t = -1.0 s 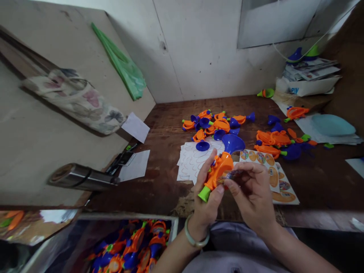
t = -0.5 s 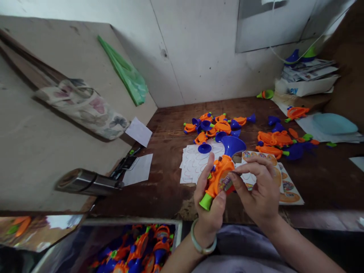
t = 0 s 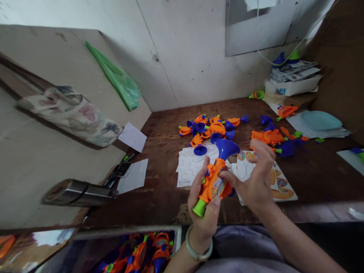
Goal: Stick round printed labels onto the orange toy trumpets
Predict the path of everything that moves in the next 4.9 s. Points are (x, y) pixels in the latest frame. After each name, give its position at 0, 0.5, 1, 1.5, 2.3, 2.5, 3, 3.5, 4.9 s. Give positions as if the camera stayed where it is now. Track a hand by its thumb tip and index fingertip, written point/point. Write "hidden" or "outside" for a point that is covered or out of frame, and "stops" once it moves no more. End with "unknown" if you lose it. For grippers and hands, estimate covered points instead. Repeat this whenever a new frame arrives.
orange toy trumpet: (215, 178) (165, 185) (166, 188) stops
orange toy trumpet: (197, 141) (197, 141) (197, 141) (197, 141) (197, 141) (197, 141) (197, 141) (197, 141) (216, 175)
sheet of oval stickers: (272, 174) (253, 167) (252, 155) (222, 168) (207, 165) (214, 166) (212, 175) (216, 173) hidden
colourful oval sticker: (217, 187) (190, 188) (166, 189) stops
colourful oval sticker: hidden hidden hidden (232, 174) (241, 226) (227, 156) (229, 165) (245, 163) (241, 135)
orange oval sticker: hidden hidden hidden hidden (224, 176) (233, 181) (230, 185) (236, 195) (225, 177)
left hand: (218, 194)/(205, 168) (181, 193)/(180, 177) (259, 204)/(263, 202) (226, 172)/(216, 159) (203, 164)/(197, 158) (210, 169)/(199, 158) (212, 171)/(205, 164) (194, 154)/(186, 145) (230, 188)/(213, 160)
right hand: (227, 164)/(244, 148) (260, 164)/(264, 155) (260, 158)/(262, 152) (240, 171)/(240, 156) (243, 193)/(237, 190) (239, 173)/(239, 166) (237, 173)/(236, 174) (246, 181)/(258, 164) (228, 171)/(250, 144)

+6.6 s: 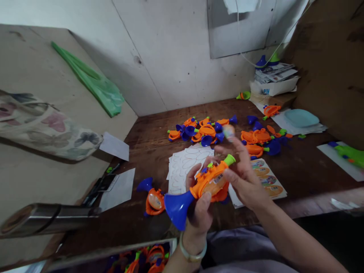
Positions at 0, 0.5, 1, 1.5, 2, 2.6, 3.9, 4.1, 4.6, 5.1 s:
orange toy trumpet: (208, 182) (212, 182) (207, 177) (206, 176) (207, 176) (208, 177) (143, 205) stops
sheet of oval stickers: hidden hidden hidden hidden hidden hidden (205, 181) (203, 197) (211, 200) (212, 183)
colourful oval sticker: (229, 133) (194, 196) (213, 180) (213, 180) (214, 180) (212, 184) hidden hidden hidden hidden
colourful oval sticker: hidden hidden hidden hidden hidden hidden (202, 169) (202, 179) (200, 197) (199, 225)
left hand: (209, 189)/(202, 167) (219, 186)/(206, 165) (213, 194)/(201, 171) (214, 191)/(202, 170) (210, 187)/(203, 171) (214, 190)/(205, 175) (204, 197)/(201, 180) (196, 172)/(195, 162) (213, 178)/(208, 168) (202, 165)/(194, 157)
right hand: (223, 162)/(236, 137) (211, 205)/(214, 173) (214, 179)/(224, 170) (212, 180)/(221, 172) (214, 178)/(221, 172) (218, 170)/(220, 171) (213, 173)/(208, 161) (213, 178)/(207, 166) (219, 179)/(210, 181) (208, 226)/(212, 233)

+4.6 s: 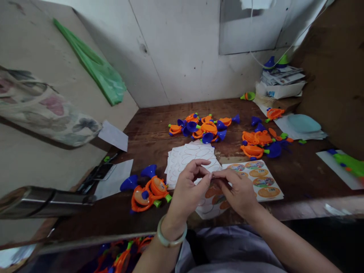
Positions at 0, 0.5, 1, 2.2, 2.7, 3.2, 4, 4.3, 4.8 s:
orange toy trumpet: hidden hidden (209, 129) (206, 123) (218, 178) (204, 173) (212, 177) stops
sheet of oval stickers: (209, 197) (211, 180) (212, 187) (201, 171) stops
colourful oval sticker: (199, 193) (196, 220) (223, 148) hidden (259, 150) (270, 139) (254, 129) stops
orange oval sticker: hidden (209, 180) (215, 182) hidden (221, 161) (222, 168) (219, 180) stops
colourful oval sticker: hidden (220, 186) hidden (204, 162) stops
orange oval sticker: hidden (230, 191) hidden (208, 169) stops
left hand: (214, 176)/(209, 165) (203, 161)/(196, 153) (212, 166)/(210, 158) (203, 128)/(204, 121) (202, 170)/(210, 166) (209, 173)/(198, 159) (222, 189)/(207, 167) (219, 183)/(207, 167) (219, 183)/(207, 168)
right hand: (219, 176)/(210, 178) (206, 222)/(208, 230) (226, 179)/(230, 159) (248, 170)/(249, 159) (239, 180)/(239, 157) (226, 190)/(269, 155) (224, 173)/(257, 141) (224, 173)/(257, 143) (229, 167)/(230, 162)

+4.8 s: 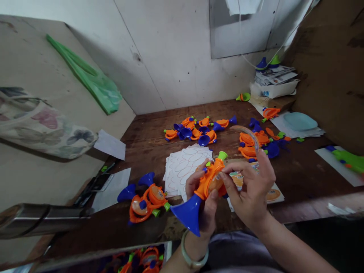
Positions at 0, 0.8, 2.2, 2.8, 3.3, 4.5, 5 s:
orange toy trumpet: (207, 183) (213, 173) (207, 180) (204, 180) (135, 193) (135, 199) (135, 199)
sheet of oval stickers: (199, 176) (199, 176) (199, 176) (199, 176) (199, 176) (189, 196) (190, 194)
colourful oval sticker: (246, 134) (238, 128) (212, 183) (209, 185) hidden hidden hidden
colourful oval sticker: (202, 167) (202, 167) (202, 167) (202, 167) (202, 167) (195, 191) (205, 202)
orange oval sticker: (206, 174) (206, 174) (206, 174) (206, 174) (206, 174) (205, 194) (216, 194)
left hand: (215, 190)/(203, 175) (206, 183)/(206, 168) (209, 189)/(201, 168) (206, 193)/(198, 171) (149, 200)/(146, 186) (183, 164)/(183, 158) (176, 162)/(174, 158)
right hand: (225, 172)/(224, 168) (225, 163)/(247, 133) (215, 175)/(220, 174) (213, 173)/(213, 175) (228, 166)/(229, 153) (207, 180)/(194, 179) (220, 197)/(213, 204)

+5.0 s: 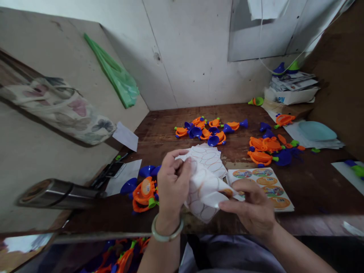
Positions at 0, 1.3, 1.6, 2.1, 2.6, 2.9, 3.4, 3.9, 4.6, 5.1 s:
orange toy trumpet: hidden (205, 134) (206, 133) (196, 149) (236, 186) (220, 175) (222, 178) (221, 178) (220, 178) (218, 182)
sheet of oval stickers: (202, 190) (192, 163) stops
colourful oval sticker: (215, 199) (227, 205) (247, 173) (275, 126) (289, 123) (291, 133) (260, 137) (260, 138) (270, 150) (257, 141)
orange oval sticker: (226, 193) hidden hidden (252, 130) (259, 128) (249, 172) (226, 182) (226, 181) (226, 182) (224, 185)
left hand: (190, 158)/(188, 154) (207, 139)/(204, 138) (209, 127)/(206, 127) (177, 146)/(179, 149) (228, 196)/(228, 171) (221, 184)/(212, 164) (233, 198)/(216, 171) (226, 190)/(214, 171) (224, 186)/(215, 173) (222, 190)/(214, 177)
right hand: (230, 196)/(224, 202) (232, 218)/(225, 211) (255, 185)/(258, 177) (239, 165)/(280, 142) (241, 165)/(288, 141) (250, 169)/(301, 145) (232, 177)/(268, 149) (233, 176)/(268, 148) (236, 175)/(269, 156) (229, 172)/(249, 153)

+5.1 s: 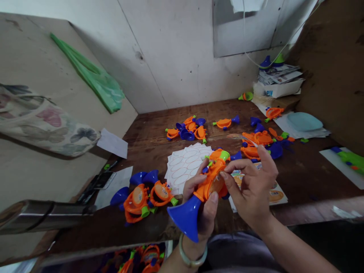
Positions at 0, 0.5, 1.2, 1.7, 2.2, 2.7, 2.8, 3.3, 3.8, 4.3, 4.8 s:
orange toy trumpet: (207, 186) (232, 159) (204, 174) (205, 174) (205, 173) (205, 174) (205, 174) (140, 188) (145, 194) stops
sheet of oval stickers: (273, 193) (273, 193) (273, 193) (273, 193) (273, 193) (273, 193) (273, 193) (273, 193) (254, 185) (283, 211) hidden
colourful oval sticker: (243, 140) (266, 124) (208, 182) (209, 182) (209, 181) (209, 182) (207, 182) (171, 188) (149, 191) stops
orange oval sticker: (216, 186) (229, 162) hidden hidden hidden hidden hidden hidden hidden hidden hidden
left hand: (214, 192)/(205, 180) (219, 183)/(216, 168) (211, 194)/(199, 167) (214, 190)/(203, 167) (209, 185)/(202, 168) (211, 186)/(204, 169) (210, 188)/(204, 170) (151, 196)/(153, 182) (195, 195)/(199, 183) (233, 184)/(228, 173) (231, 201)/(224, 178)
right hand: (220, 172)/(238, 152) (231, 162)/(265, 137) (215, 171)/(221, 168) (216, 172)/(220, 170) (215, 170)/(216, 169) (216, 169)/(215, 164) (216, 165)/(229, 145) (248, 195)/(241, 187) (257, 195)/(247, 199) (265, 218)/(256, 221) (250, 195)/(246, 181)

